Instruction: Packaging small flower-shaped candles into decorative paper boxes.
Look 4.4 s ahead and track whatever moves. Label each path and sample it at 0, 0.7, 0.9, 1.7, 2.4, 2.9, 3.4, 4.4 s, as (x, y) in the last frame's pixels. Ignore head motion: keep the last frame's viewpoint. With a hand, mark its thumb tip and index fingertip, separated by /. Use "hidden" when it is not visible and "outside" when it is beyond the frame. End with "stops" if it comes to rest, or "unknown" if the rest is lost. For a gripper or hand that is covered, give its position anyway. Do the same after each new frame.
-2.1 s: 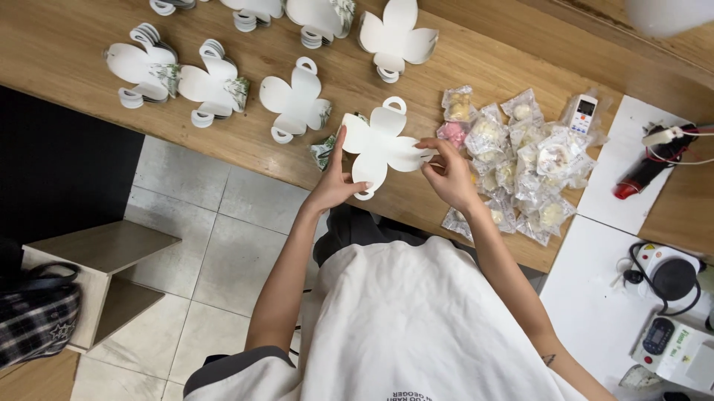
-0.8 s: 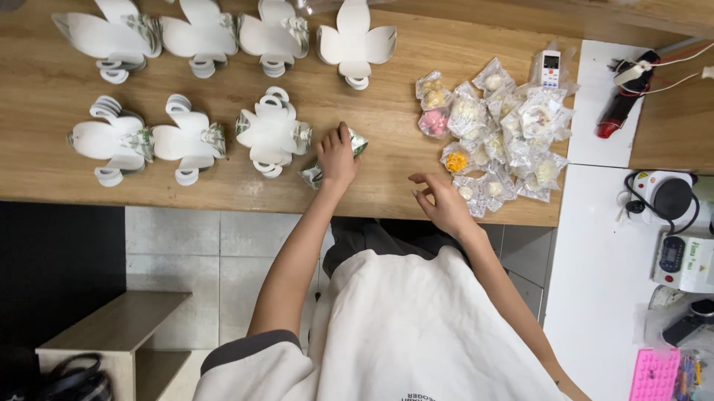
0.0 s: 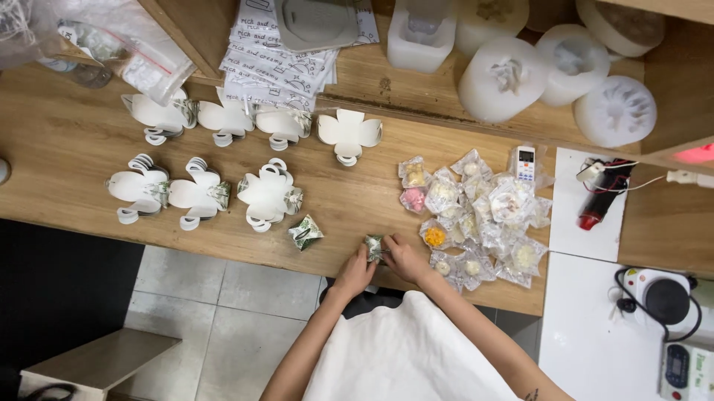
left hand: (377, 261)/(366, 244) (372, 243)/(369, 242) (369, 243)/(365, 237) (380, 245)/(376, 244) (383, 250)/(364, 237) (385, 265)/(383, 259) (389, 270)/(391, 263) (376, 240)/(372, 242)
right hand: (381, 255)/(383, 243) (384, 250)/(385, 241) (384, 251)/(385, 243) (393, 254)/(386, 247) (400, 248)/(395, 232) (378, 255)/(372, 249) (386, 253)/(384, 249) (395, 250)/(392, 244)

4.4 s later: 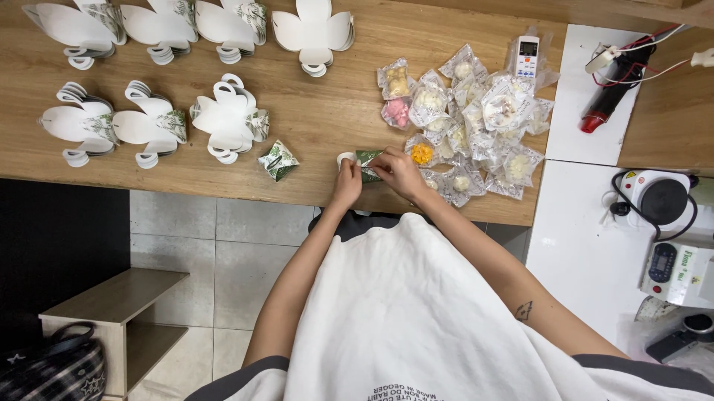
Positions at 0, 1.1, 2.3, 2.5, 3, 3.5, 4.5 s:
green leaf-print paper box with white inside: (366, 166) (367, 165) (369, 169) (376, 169) (341, 172) (342, 172) (220, 121)
pale pink candle in clear wrapper: hidden (368, 162) (371, 167) (394, 154) (449, 102) stops
left hand: (358, 161)/(354, 164) (355, 164)/(354, 163) (364, 195)/(365, 138) (367, 191)/(361, 143) (346, 176)/(338, 165) (322, 196)/(320, 182) (194, 113)/(181, 95)
right hand: (375, 169)/(371, 163) (379, 173)/(384, 155) (371, 183)/(379, 157) (397, 166)/(404, 139) (446, 108)/(459, 83) (370, 178)/(357, 138) (247, 136)/(246, 120)

